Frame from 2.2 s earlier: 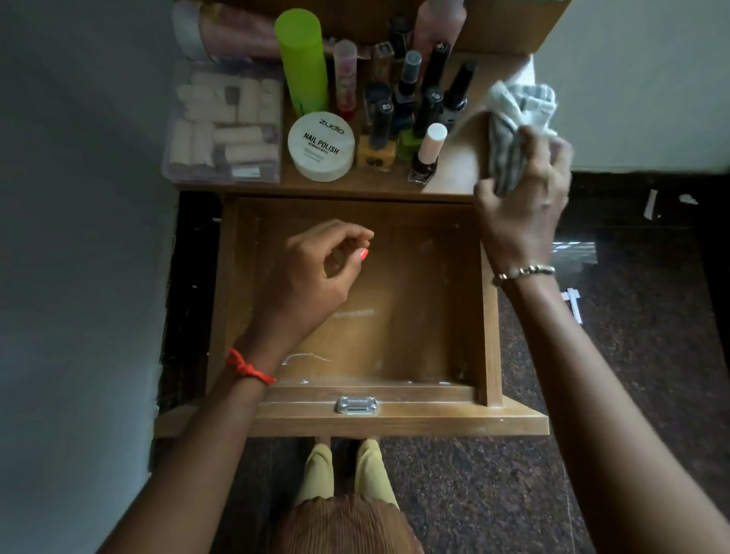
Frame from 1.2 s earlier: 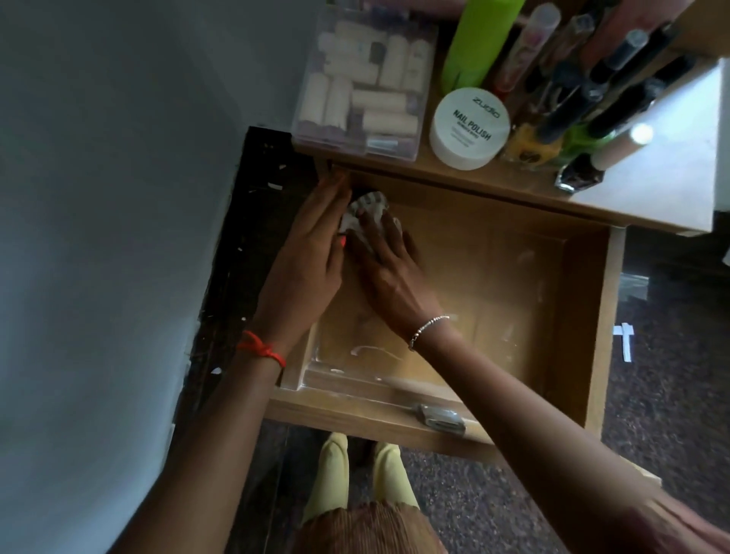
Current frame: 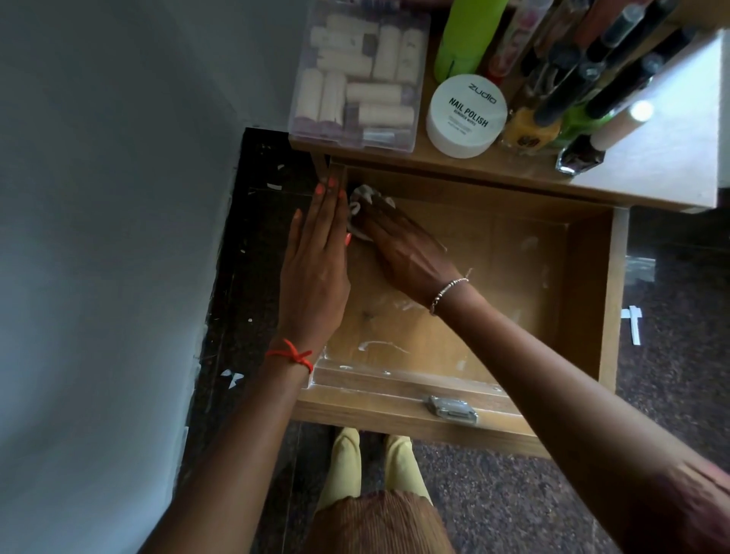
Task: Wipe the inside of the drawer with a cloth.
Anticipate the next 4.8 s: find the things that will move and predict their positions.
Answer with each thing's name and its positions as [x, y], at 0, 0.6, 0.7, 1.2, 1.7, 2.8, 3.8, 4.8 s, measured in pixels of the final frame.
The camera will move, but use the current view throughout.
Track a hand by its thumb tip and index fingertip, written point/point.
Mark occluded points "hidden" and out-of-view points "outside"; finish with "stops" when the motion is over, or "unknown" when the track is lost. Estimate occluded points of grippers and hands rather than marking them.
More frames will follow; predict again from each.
grey and white checked cloth: [363, 209] [363, 210] [364, 211] [361, 242] [349, 325] [350, 345] [371, 235] [543, 231]
right hand: [379, 240]/[356, 204] [381, 228]/[359, 193] [382, 229]/[360, 196] [377, 271]/[354, 249] [369, 333]/[341, 329] [368, 353]/[352, 346] [394, 262]/[367, 240] [542, 272]/[536, 228]

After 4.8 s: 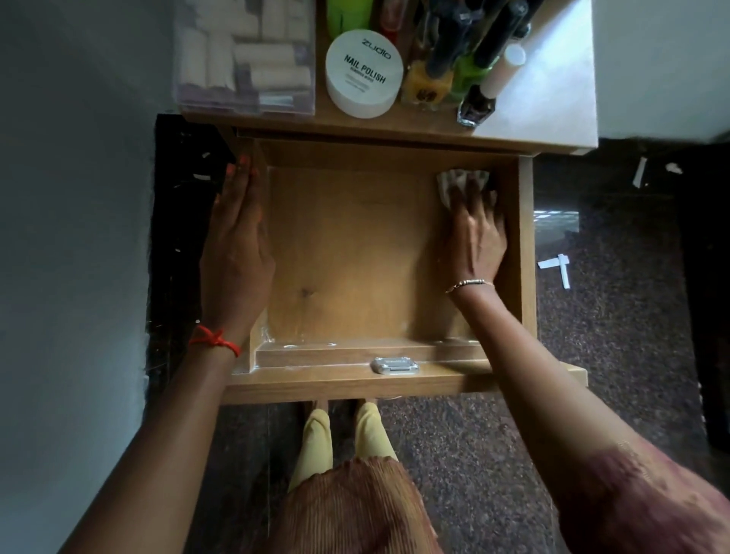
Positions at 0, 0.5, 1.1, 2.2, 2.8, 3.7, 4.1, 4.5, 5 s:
grey and white checked cloth: [462, 187] [454, 289] [356, 324] [351, 333] [376, 326] [527, 215] [480, 326] [393, 307] [284, 283]
right hand: [467, 227]/[456, 186] [467, 274]/[466, 267] [379, 332]/[352, 324] [334, 313]/[310, 314] [354, 311]/[327, 316] [483, 250]/[487, 238] [453, 284]/[468, 280] unknown

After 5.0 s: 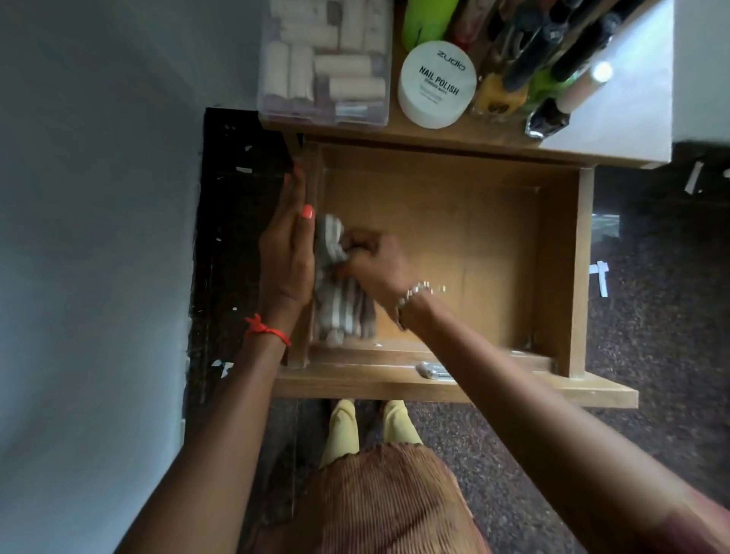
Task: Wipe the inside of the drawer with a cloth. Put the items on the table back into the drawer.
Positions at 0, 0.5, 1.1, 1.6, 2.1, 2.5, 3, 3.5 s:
grey and white checked cloth: [340, 283] [391, 353] [593, 267] [674, 18] [651, 39] stops
left hand: [308, 207]/[298, 174] [313, 206]/[295, 166] [316, 209]/[304, 167] [315, 212]/[307, 166] [327, 205]/[308, 165] [263, 135]/[234, 105] [271, 102]/[259, 83] [276, 103]/[259, 95]
right hand: [330, 267]/[326, 259] [355, 322]/[367, 298] [630, 278]/[545, 243] [675, 15]/outside outside [420, 109]/[414, 110] [356, 119]/[367, 134] [358, 107]/[365, 122]

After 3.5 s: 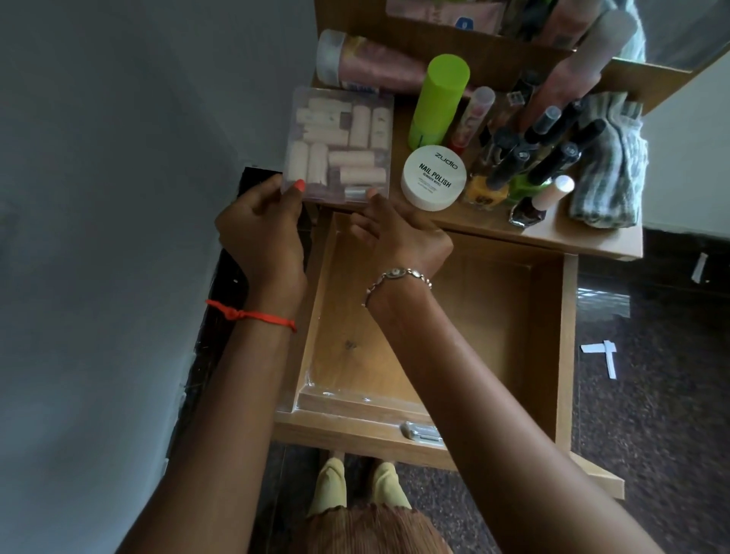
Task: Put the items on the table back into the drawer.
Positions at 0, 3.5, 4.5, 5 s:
clear plastic box of rolls: [339, 146] [400, 273] stops
pink Vaseline lotion tube: [376, 65] [334, 161] [396, 384] [390, 374]
left hand: [301, 182]/[288, 175] [307, 228]/[275, 131] [369, 377]/[399, 327] [396, 259]/[401, 238]
right hand: [366, 192]/[372, 202] [326, 220]/[310, 151] [442, 365]/[396, 375] [446, 247]/[444, 244]

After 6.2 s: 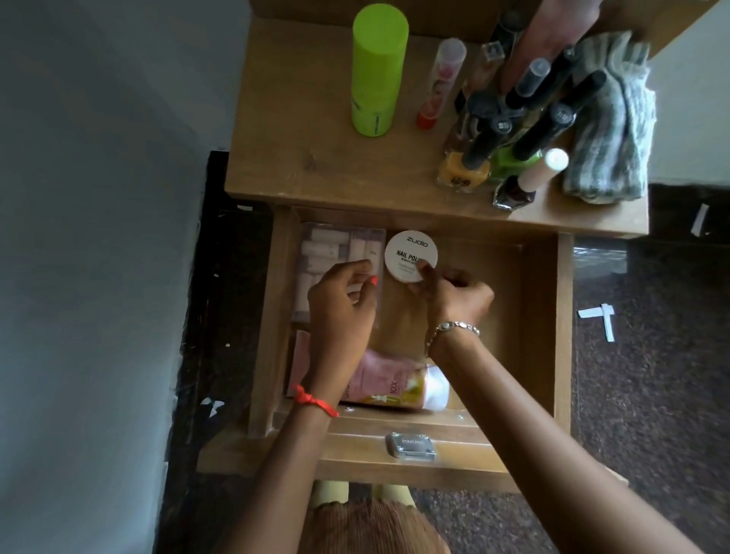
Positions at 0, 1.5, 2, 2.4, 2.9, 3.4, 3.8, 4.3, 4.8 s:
lime green cylindrical bottle: [378, 69] [411, 308] [422, 298] stops
yellow nail polish with black cap: [467, 167] [467, 167] [467, 167] [465, 164] [485, 265] [484, 259] [470, 255] [466, 245] [465, 250]
dark nail polish with white cap: [527, 182] [527, 182] [527, 182] [522, 176] [541, 261] [499, 254] [485, 252] [490, 253] [498, 250]
left hand: [369, 276]/[371, 259] [393, 317]/[406, 280] [388, 259]/[398, 221] [472, 194]/[460, 141] [473, 280]/[491, 254] [453, 264]/[459, 252] [449, 260]/[450, 239] [444, 241]/[443, 234] [441, 247]/[447, 238]
right hand: [413, 262]/[431, 271] [401, 328]/[413, 294] [486, 274]/[494, 258] [491, 187]/[525, 163] [513, 275]/[527, 259] [497, 271]/[495, 251] [494, 263]/[486, 245] [502, 267]/[490, 247] [528, 266]/[529, 245]

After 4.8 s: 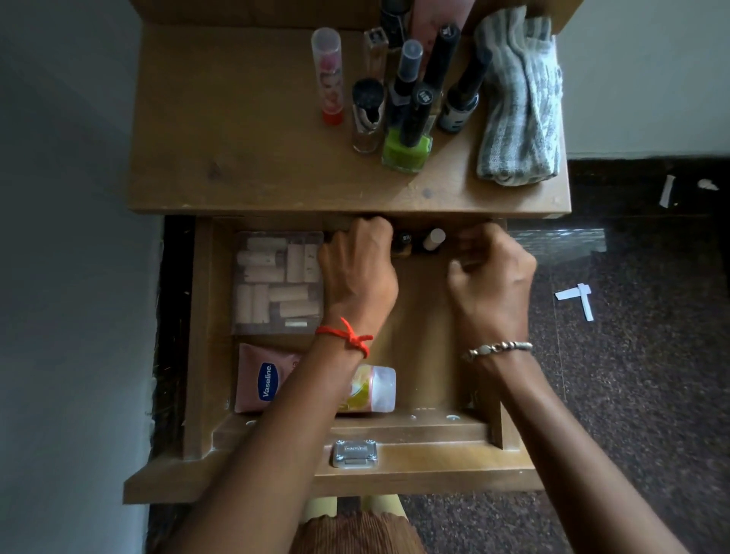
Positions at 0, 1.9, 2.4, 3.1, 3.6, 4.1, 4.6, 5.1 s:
green nail polish with black cap: [408, 142] [425, 271] stops
clear bottle with round black cap: [367, 114] [398, 274] stops
pink lip balm tube: [328, 77] [328, 77] [328, 77] [334, 70] [381, 254] [384, 302] stops
blue nail polish with silver cap: [403, 85] [403, 85] [403, 85] [405, 72] [434, 269] [412, 304] stops
left hand: [371, 244]/[379, 234] [391, 276]/[390, 261] [411, 298]/[389, 258] [346, 64]/[335, 80] [389, 276]/[385, 256] [375, 307]/[382, 301] [376, 319]/[374, 298] [388, 212]/[376, 137]
right hand: [461, 255]/[460, 233] [436, 282]/[432, 261] [462, 290]/[453, 270] [396, 66]/[415, 62] [424, 262]/[439, 257] [403, 308]/[413, 303] [401, 317]/[409, 305] [436, 213]/[440, 187]

